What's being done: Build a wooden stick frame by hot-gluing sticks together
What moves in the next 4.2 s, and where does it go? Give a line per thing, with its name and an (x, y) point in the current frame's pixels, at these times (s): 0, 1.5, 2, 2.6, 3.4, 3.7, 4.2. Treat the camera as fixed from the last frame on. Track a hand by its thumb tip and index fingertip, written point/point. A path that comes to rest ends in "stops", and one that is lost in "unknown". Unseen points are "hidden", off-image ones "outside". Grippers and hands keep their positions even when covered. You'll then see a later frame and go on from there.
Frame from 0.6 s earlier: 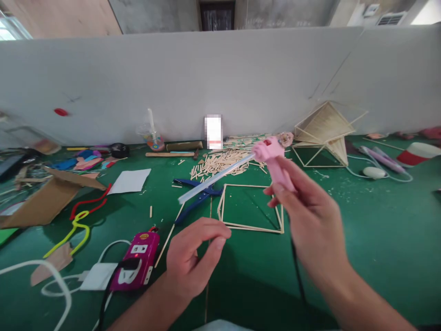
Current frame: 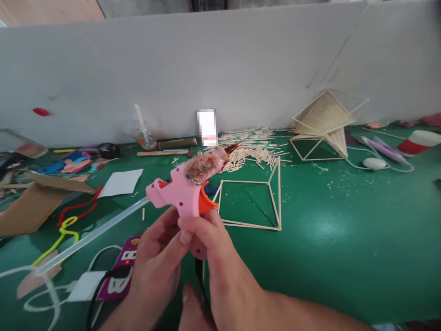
pink hot glue gun: (187, 187) (179, 196) (178, 195) (186, 195) stops
long thin wooden stick: (245, 223) (220, 217) (223, 211) stops
left hand: (193, 227)/(193, 207) (184, 218)/(185, 215) (185, 217)/(184, 213) (190, 212)/(194, 203) stops
right hand: (192, 289)/(183, 220) (232, 222)/(226, 224) (233, 218)/(224, 215) (234, 215)/(231, 217) (233, 220)/(223, 213) stops

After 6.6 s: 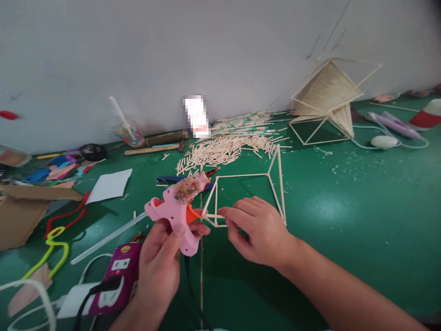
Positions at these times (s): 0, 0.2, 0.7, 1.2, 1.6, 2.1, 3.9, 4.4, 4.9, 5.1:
pink hot glue gun: (176, 205) (176, 205) (175, 205) (169, 207) (144, 237) (140, 264) (145, 263) (143, 261) (149, 256) (152, 254)
left hand: (186, 224)/(187, 217) (186, 223)/(187, 217) (183, 223)/(185, 218) (180, 226)/(179, 222) (168, 240)/(168, 242) (160, 262)/(167, 274) (162, 262)/(166, 288) (162, 261)/(170, 270) (167, 255)/(177, 244) (168, 256)/(180, 249)
right hand: (229, 223)/(219, 217) (230, 223)/(219, 216) (232, 222)/(224, 219) (233, 222)/(228, 222) (232, 221)/(229, 222) (232, 222)/(229, 222) (232, 221)/(228, 223) (231, 222)/(229, 222) (230, 223)/(227, 222) (229, 222)/(225, 219)

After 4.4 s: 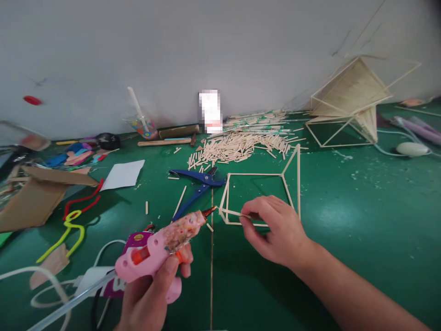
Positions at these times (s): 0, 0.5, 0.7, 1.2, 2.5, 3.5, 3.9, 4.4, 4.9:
pink hot glue gun: (158, 249) (164, 245) (166, 243) (169, 241) (170, 238) (171, 238) stops
left hand: (177, 250)/(183, 261) (183, 245)/(190, 236) (182, 246)/(192, 241) (185, 243)/(195, 231) (186, 240)/(196, 230) (187, 240)/(199, 243) (186, 240)/(197, 243) (187, 239)/(198, 239) (188, 237)/(197, 241)
right hand: (247, 218)/(244, 218) (245, 219)/(242, 219) (244, 219)/(240, 215) (245, 216)/(240, 215) (241, 217)/(238, 210) (243, 216)/(239, 214) stops

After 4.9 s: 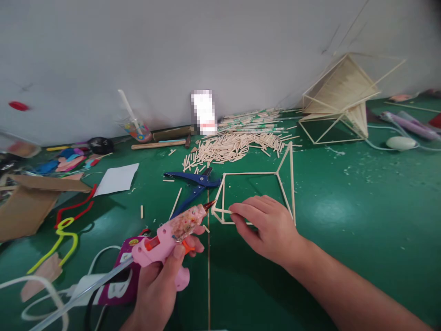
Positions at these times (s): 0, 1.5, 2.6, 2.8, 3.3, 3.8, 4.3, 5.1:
pink hot glue gun: (167, 240) (265, 229) (334, 196) (342, 193) stops
long thin wooden stick: (229, 211) (221, 240) (252, 218) (251, 219) (250, 220) stops
left hand: (183, 240)/(192, 243) (256, 289)/(256, 246) (223, 224)/(224, 219) (223, 226)/(225, 222) (222, 228)/(227, 223) stops
right hand: (236, 215)/(231, 215) (272, 319)/(262, 293) unknown

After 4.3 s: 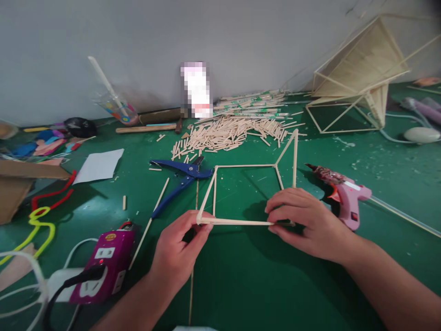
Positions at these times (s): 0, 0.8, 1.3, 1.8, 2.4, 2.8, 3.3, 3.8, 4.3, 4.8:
left hand: (208, 226)/(214, 224) (209, 225)/(214, 224) (211, 227)/(216, 226) (204, 228)/(199, 197) (204, 226)/(206, 203) (205, 225)/(207, 204) (206, 225)/(207, 202) stops

